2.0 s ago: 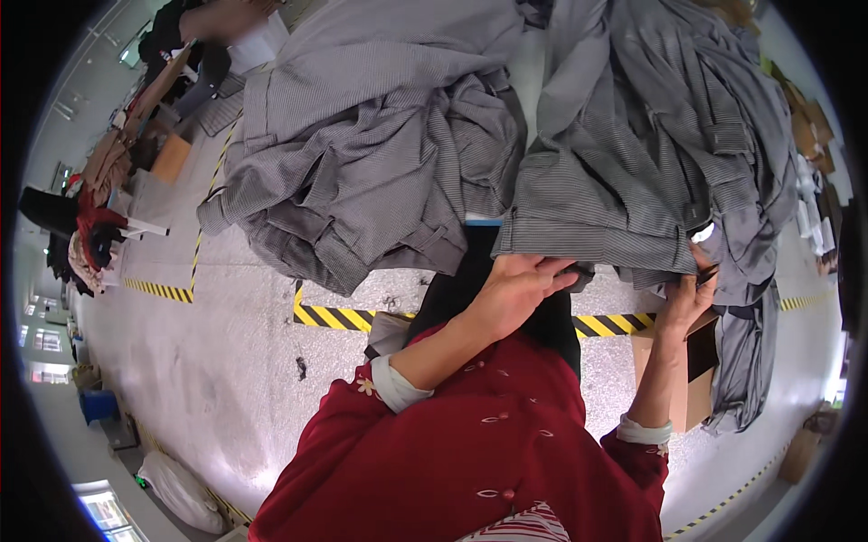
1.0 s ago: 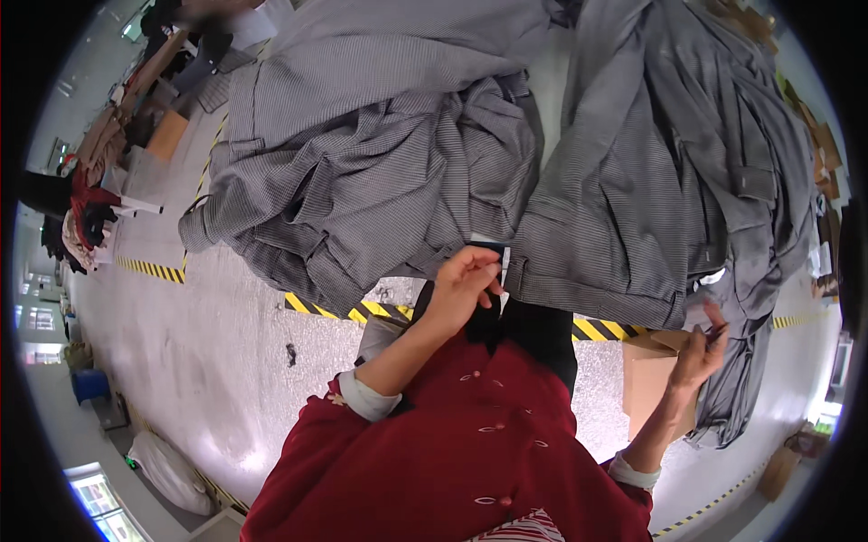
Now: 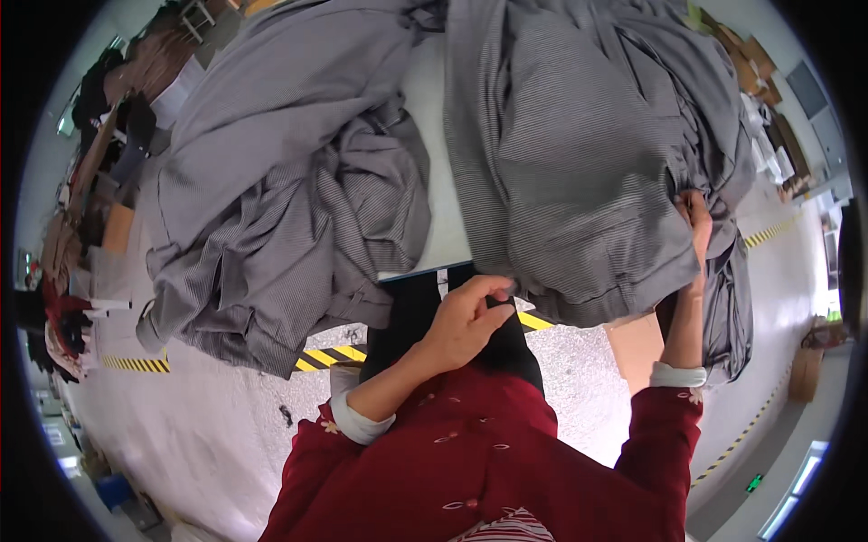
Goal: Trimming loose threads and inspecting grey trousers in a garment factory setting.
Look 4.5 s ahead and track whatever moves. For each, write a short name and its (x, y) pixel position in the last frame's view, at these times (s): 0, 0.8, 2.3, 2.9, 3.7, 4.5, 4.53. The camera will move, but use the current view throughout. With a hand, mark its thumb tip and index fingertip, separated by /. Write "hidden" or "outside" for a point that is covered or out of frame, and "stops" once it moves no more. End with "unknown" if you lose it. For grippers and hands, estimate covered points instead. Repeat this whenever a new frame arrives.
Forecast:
grey checked trousers: (576, 169) (536, 187) (458, 196) (456, 198) (459, 192) (472, 217) (473, 218)
small black thread snips: (616, 220) (684, 215) (532, 239) (492, 255) (456, 259) (497, 312) (495, 317)
left hand: (505, 311)/(507, 285) (418, 215)/(408, 171) (461, 317)/(470, 313) (454, 337)/(475, 336) (459, 326)/(467, 331) (442, 314)/(463, 312) (441, 313)/(462, 312)
right hand: (685, 201)/(688, 201) (668, 214)/(671, 220) (513, 240)/(512, 231) (496, 259)/(496, 244) (437, 257)/(434, 239) (480, 321)/(484, 319) (477, 325)/(482, 323)

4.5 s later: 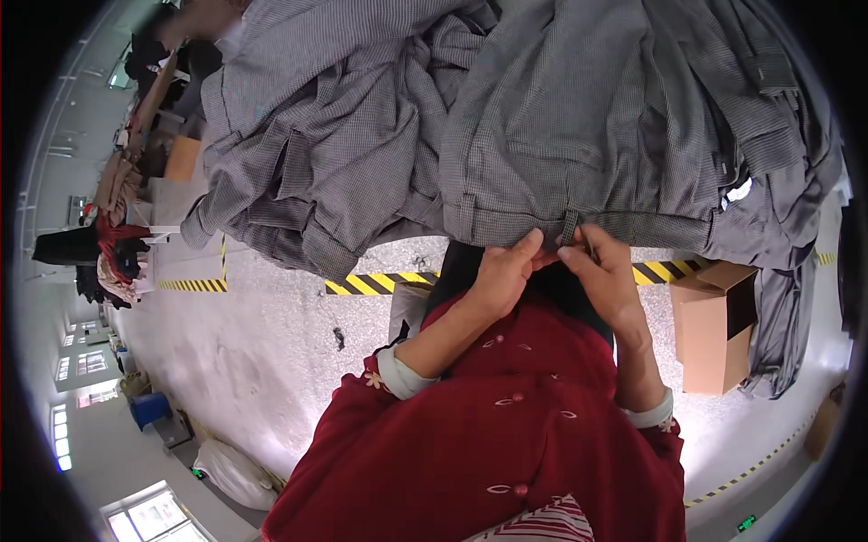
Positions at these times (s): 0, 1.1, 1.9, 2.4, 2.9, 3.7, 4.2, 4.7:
grey checked trousers: (576, 129) (577, 137) (577, 137) (563, 121) (546, 111) (542, 110) (528, 123) (528, 123)
small black thread snips: (589, 244) (592, 278) (597, 267) (640, 237) (506, 214) (514, 251) (572, 256) (551, 278)
left hand: (529, 232)/(552, 234) (561, 265)/(558, 268) (549, 275)/(543, 275) (467, 236)/(466, 234) (486, 241)/(493, 223) (499, 251)/(504, 244) (470, 268)/(459, 268) (494, 256)/(477, 229)
right hand: (568, 250)/(573, 249) (584, 284)/(595, 263) (582, 269)/(595, 250) (619, 230)/(623, 242) (514, 221)/(491, 189) (505, 251)/(500, 236) (536, 263)/(540, 262) (526, 289)/(530, 289)

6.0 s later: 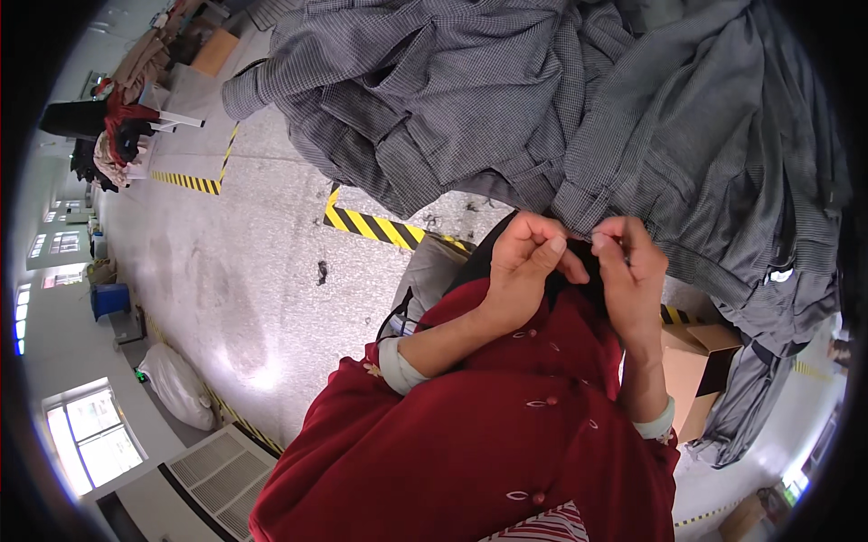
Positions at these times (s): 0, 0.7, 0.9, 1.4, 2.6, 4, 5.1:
grey checked trousers: (671, 149) (685, 123) (698, 132) (715, 154) (702, 134) (721, 128) (725, 190)
small black thread snips: (624, 249) (617, 207) (677, 221) (702, 248) (670, 252) hidden (770, 286)
left hand: (558, 238)/(558, 237) (567, 238)/(568, 238) (572, 240)/(573, 237) (629, 215)/(621, 224) (632, 226)/(637, 217) (643, 267)/(637, 265) (656, 224)/(652, 219)
right hand: (600, 238)/(601, 235) (616, 208)/(616, 180) (659, 208)/(654, 192) (685, 229)/(684, 232) (650, 229)/(661, 223) (684, 208)/(693, 217) (754, 285)/(756, 274)

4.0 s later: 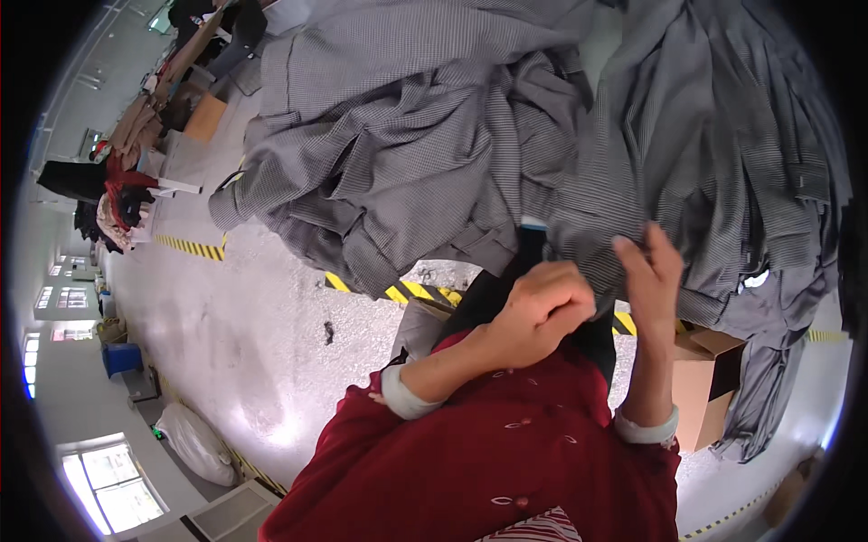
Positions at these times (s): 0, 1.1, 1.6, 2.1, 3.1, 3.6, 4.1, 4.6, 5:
grey checked trousers: (651, 156) (676, 207) (668, 153) (651, 151) (644, 155) (645, 167) (641, 168) (649, 155) (650, 150)
small black thread snips: hidden (747, 287) (756, 253) (733, 220) (695, 256) (641, 288) (626, 266) (681, 291) (675, 252)
left hand: (585, 312)/(578, 312) (611, 259)/(607, 254) (582, 131)/(574, 129) (593, 244)/(597, 233) (609, 232)/(609, 245) (615, 251)/(613, 259) (615, 254)/(614, 262) (596, 222)/(596, 218) (613, 214)/(619, 205)
right hand: (627, 243)/(640, 249) (728, 290)/(728, 279) (732, 249)/(735, 235) (711, 214)/(715, 206) (679, 243)/(683, 225) (633, 303)/(649, 282) (623, 279)/(634, 268) (658, 292)/(673, 265) (655, 240)/(663, 229)

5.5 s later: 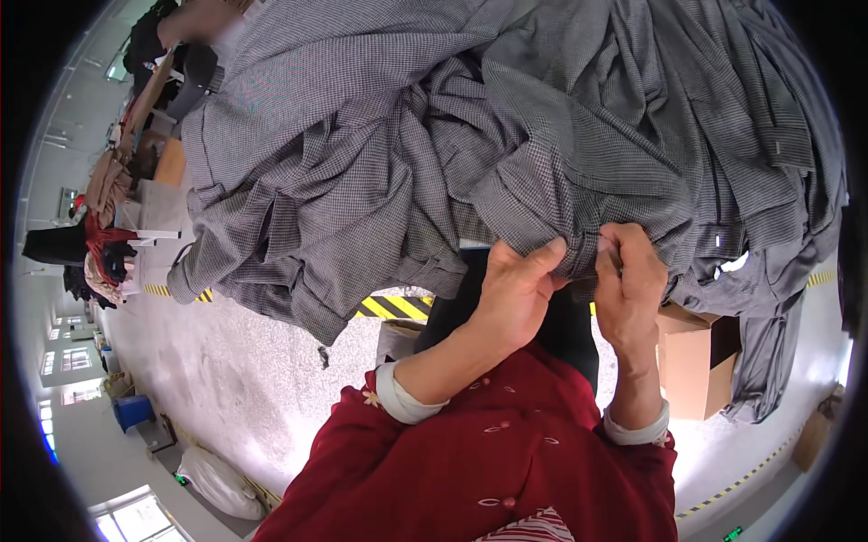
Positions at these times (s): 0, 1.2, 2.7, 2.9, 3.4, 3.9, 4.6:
grey checked trousers: (590, 149) (593, 156) (592, 151) (585, 151) (593, 155) (593, 164) (586, 180)
small black thread snips: (617, 264) (637, 276) (650, 258) (647, 246) (605, 278) (649, 268) (665, 303)
left hand: (552, 245)/(553, 244) (571, 260)/(567, 241) (558, 235)/(560, 188) (547, 230)/(557, 189) (554, 259)/(564, 207) (556, 267)/(569, 222) (493, 267)/(522, 267)
right hand: (601, 252)/(607, 233) (611, 254)/(614, 249) (623, 252)/(620, 255) (622, 241)/(617, 240) (589, 268)/(587, 238) (610, 261)/(608, 268) (634, 303)/(645, 296)

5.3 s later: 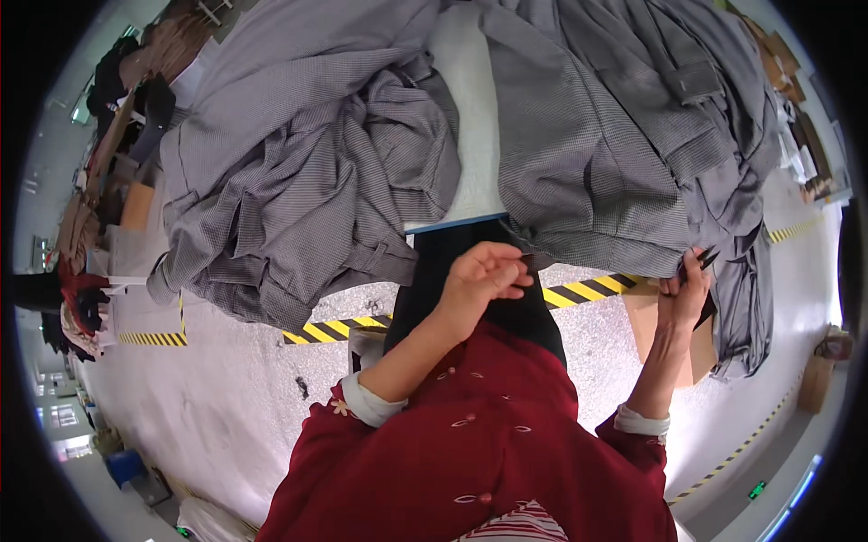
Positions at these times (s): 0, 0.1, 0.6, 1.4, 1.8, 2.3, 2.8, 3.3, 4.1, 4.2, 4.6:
grey checked trousers: (590, 156) (587, 159) (586, 163) (590, 180) (630, 161) (615, 169) (629, 176) (624, 185) (613, 185) stops
small black thread snips: (703, 260) (703, 259) (701, 259) (701, 259) (734, 258) (721, 263) (621, 317) (600, 315) (595, 291) (603, 293) (626, 280)
left hand: (511, 269)/(517, 254) (507, 255)/(505, 232) (518, 298)/(510, 298) (581, 141)/(606, 126) (667, 73)/(671, 69) (559, 194)/(564, 175) (571, 301)/(575, 293) (586, 284)/(596, 275) (580, 296)/(591, 290) (571, 319)/(583, 317) (577, 282)/(580, 292)
right hand: (689, 252)/(692, 259) (690, 252)/(692, 257) (688, 254)/(688, 251) (687, 257)/(685, 254) (719, 248)/(717, 241) (713, 255)/(707, 251) (604, 309)/(603, 302) (590, 319)/(604, 297) (587, 297)/(602, 284) (590, 298)/(601, 285) (603, 275)/(608, 288)

